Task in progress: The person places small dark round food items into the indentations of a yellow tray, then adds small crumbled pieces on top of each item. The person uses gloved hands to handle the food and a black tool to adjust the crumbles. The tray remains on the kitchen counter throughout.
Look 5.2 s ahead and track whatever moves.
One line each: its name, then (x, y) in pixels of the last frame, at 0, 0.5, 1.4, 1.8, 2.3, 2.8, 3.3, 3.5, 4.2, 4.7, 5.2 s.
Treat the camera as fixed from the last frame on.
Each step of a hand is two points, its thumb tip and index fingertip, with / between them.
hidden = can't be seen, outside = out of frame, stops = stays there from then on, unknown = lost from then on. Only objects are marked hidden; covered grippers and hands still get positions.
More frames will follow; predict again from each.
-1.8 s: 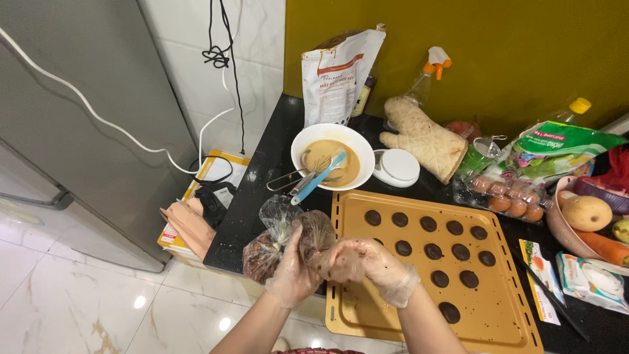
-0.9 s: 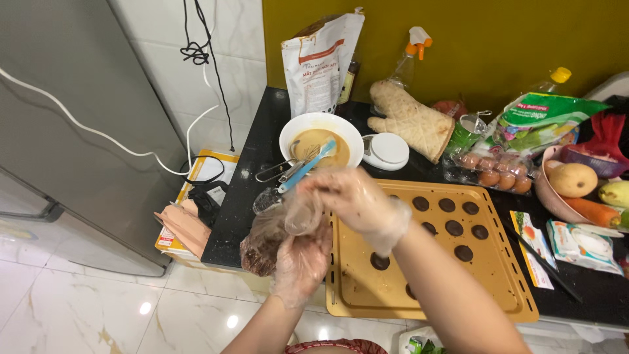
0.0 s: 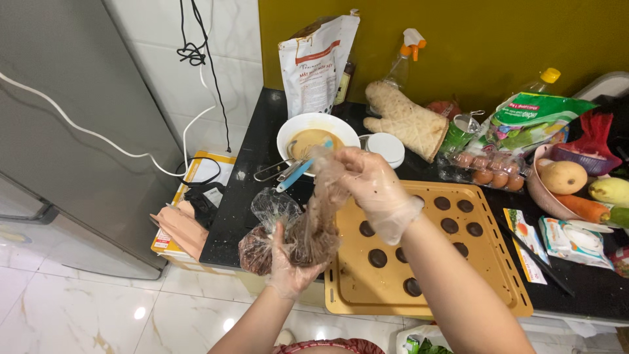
dark dough ball wrapped in clear plastic: (314, 234) (304, 230) (314, 241) (293, 229) (292, 231) (296, 222) (314, 198) (303, 198) (294, 205) stops
clear plastic bag of reddish-brown pieces: (258, 245) (258, 245) (258, 245) (258, 245) (258, 245) (258, 245) (270, 240) (269, 240) (273, 242) (314, 222) (378, 203)
left hand: (277, 221)/(318, 219) (281, 223)/(293, 207) (288, 236)/(291, 223) (297, 223)/(289, 218) (270, 209)/(286, 213) (275, 200)/(283, 199) (282, 273)/(263, 217) (271, 265)/(260, 228) (280, 273)/(268, 239) (303, 215)/(311, 213) (371, 209)/(374, 193)
right hand: (331, 175)/(324, 164) (336, 250)/(328, 235) (315, 242)/(315, 222) (310, 220)/(299, 218) (320, 195)/(307, 194) (284, 238)/(293, 208) (304, 207)/(319, 186) (294, 207)/(309, 187) (279, 234)/(277, 227) (335, 210)/(329, 211) (401, 244)/(404, 237)

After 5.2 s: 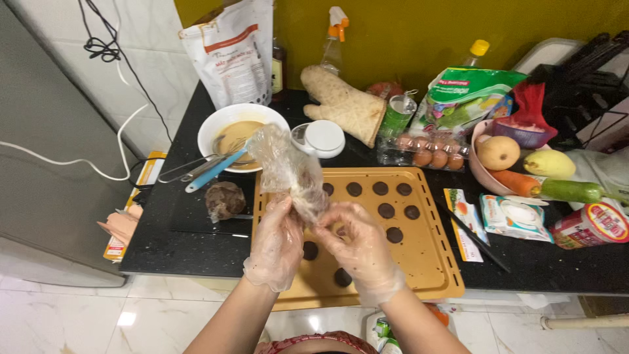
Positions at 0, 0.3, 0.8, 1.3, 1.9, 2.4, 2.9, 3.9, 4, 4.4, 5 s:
clear plastic bag of reddish-brown pieces: (305, 192) (337, 207) (363, 218) (357, 207) (351, 217) (349, 224) (361, 221) (354, 227) (350, 224) (347, 226) (335, 217)
left hand: (287, 198)/(296, 182) (318, 201)/(331, 186) (351, 198)/(360, 180) (349, 198)/(352, 182) (344, 197)/(341, 199) (351, 208)/(351, 211) (362, 204)/(362, 195) (361, 200)/(359, 201) (357, 198)/(358, 195) (351, 202)/(348, 207) (343, 194)/(342, 198)
right hand: (320, 234)/(324, 227) (372, 222)/(392, 190) (362, 206)/(365, 200) (362, 194)/(362, 189) (360, 211)/(361, 204) (363, 214)/(360, 199) (371, 208)/(362, 196) (365, 201)/(366, 203) (363, 202)/(363, 202) (361, 214)/(359, 203) (379, 193)/(370, 191)

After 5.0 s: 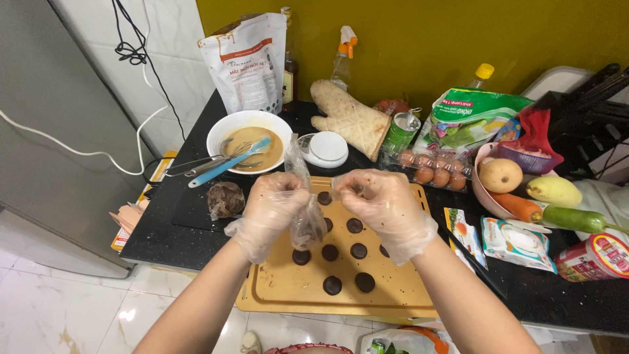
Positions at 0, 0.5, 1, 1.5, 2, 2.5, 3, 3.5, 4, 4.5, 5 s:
clear plastic bag of reddish-brown pieces: (307, 218) (319, 217) (329, 225) (337, 230) (324, 232) (320, 227) (322, 228) (323, 235) (324, 224) (327, 214) (331, 227)
left hand: (308, 193)/(308, 198) (315, 195)/(317, 201) (316, 203)/(319, 195) (323, 206)/(316, 204) (322, 200)/(323, 208) (324, 207)/(316, 213) (328, 211)/(325, 217) (328, 203)/(330, 199) (327, 197)/(327, 199) (327, 191)/(325, 198) (335, 192)/(332, 201)
right hand: (340, 192)/(333, 190) (324, 202)/(316, 204) (329, 213)/(324, 205) (332, 211)/(337, 211) (330, 206)/(322, 200) (333, 220)/(337, 210) (337, 209)/(336, 200) (340, 201)/(336, 203) (333, 198)/(334, 195) (334, 203)/(335, 191) (338, 211)/(341, 203)

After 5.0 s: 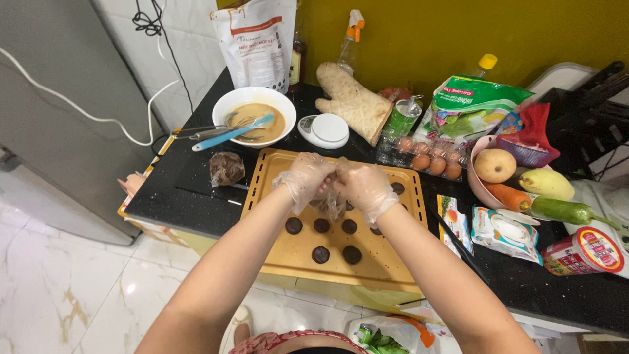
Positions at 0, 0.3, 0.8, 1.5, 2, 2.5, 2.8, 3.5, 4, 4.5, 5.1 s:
clear plastic bag of reddish-brown pieces: (329, 199) (336, 194) (332, 195) (341, 193) (333, 191) (316, 182) (316, 176) (331, 189) (310, 198) (321, 194) (329, 199)
left hand: (336, 166)/(332, 175) (336, 175)/(335, 175) (337, 175)/(336, 176) (336, 184)/(336, 186) (325, 168)/(328, 171) (308, 154)/(310, 154) (303, 147)/(307, 149) (337, 137)/(348, 144) (339, 125)/(341, 130) (336, 137)/(338, 135) (359, 134)/(368, 143)
right hand: (336, 183)/(340, 177) (348, 178)/(348, 181) (344, 191)/(343, 189) (349, 190)/(346, 194) (388, 169)/(368, 174) (365, 175)/(356, 180) (349, 195)/(340, 175) (342, 147)/(345, 141) (334, 161)/(342, 142) (359, 161)/(349, 150) (350, 191)/(353, 179)

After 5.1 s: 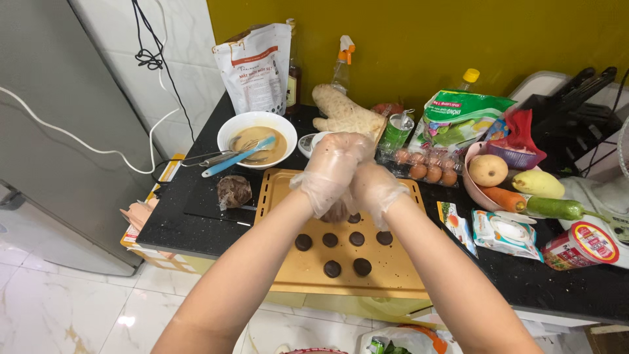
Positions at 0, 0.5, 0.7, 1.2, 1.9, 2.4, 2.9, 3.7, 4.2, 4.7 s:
clear plastic bag of reddish-brown pieces: (336, 209) (339, 206) (337, 197) (331, 176) (332, 189) (321, 200) (248, 212) (260, 203) (260, 192) (266, 213)
small handful of brown food pieces: hidden hidden hidden hidden hidden hidden hidden hidden (326, 190) (349, 207)
left hand: (362, 146)/(370, 154) (372, 137)/(384, 133) (400, 151)/(410, 154) (408, 175)/(419, 182) (315, 152)/(325, 130) (287, 173)/(308, 167) (204, 204)/(212, 202) (239, 213)/(240, 211) (246, 214)/(215, 208) (337, 187)/(356, 196)
right hand: (354, 201)/(356, 189) (342, 153)/(326, 153) (307, 180)/(302, 172) (312, 182)/(315, 167) (329, 173)/(317, 131) (296, 180)/(287, 171) (245, 204)/(236, 200) (265, 204)/(258, 201) (334, 174)/(322, 178) (353, 213)/(345, 201)

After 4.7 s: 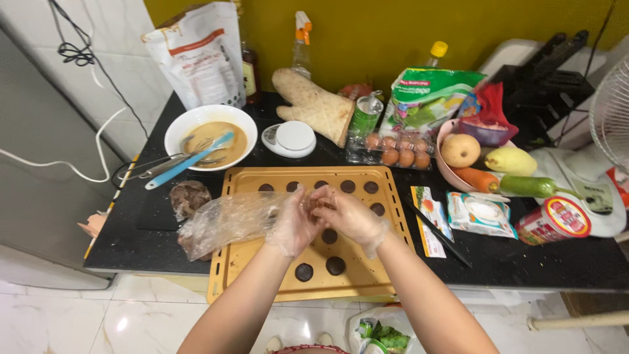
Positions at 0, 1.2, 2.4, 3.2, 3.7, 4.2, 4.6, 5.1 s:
small handful of brown food pieces: (313, 206) hidden (331, 217) (328, 224) (320, 213) (330, 210) (334, 213) hidden
left hand: (299, 186)/(320, 193) (336, 194)/(341, 211) (328, 193)/(334, 218) (321, 180)/(338, 220) (305, 182)/(340, 197) (331, 191)/(344, 201) (333, 188)/(334, 209) (342, 202)/(337, 216)
right hand: (317, 213)/(308, 201) (337, 201)/(335, 206) (385, 255)/(388, 246) (352, 199)/(345, 203) (344, 207)/(337, 206) (335, 202)/(329, 199) (340, 207)/(338, 192) (348, 207)/(344, 203)

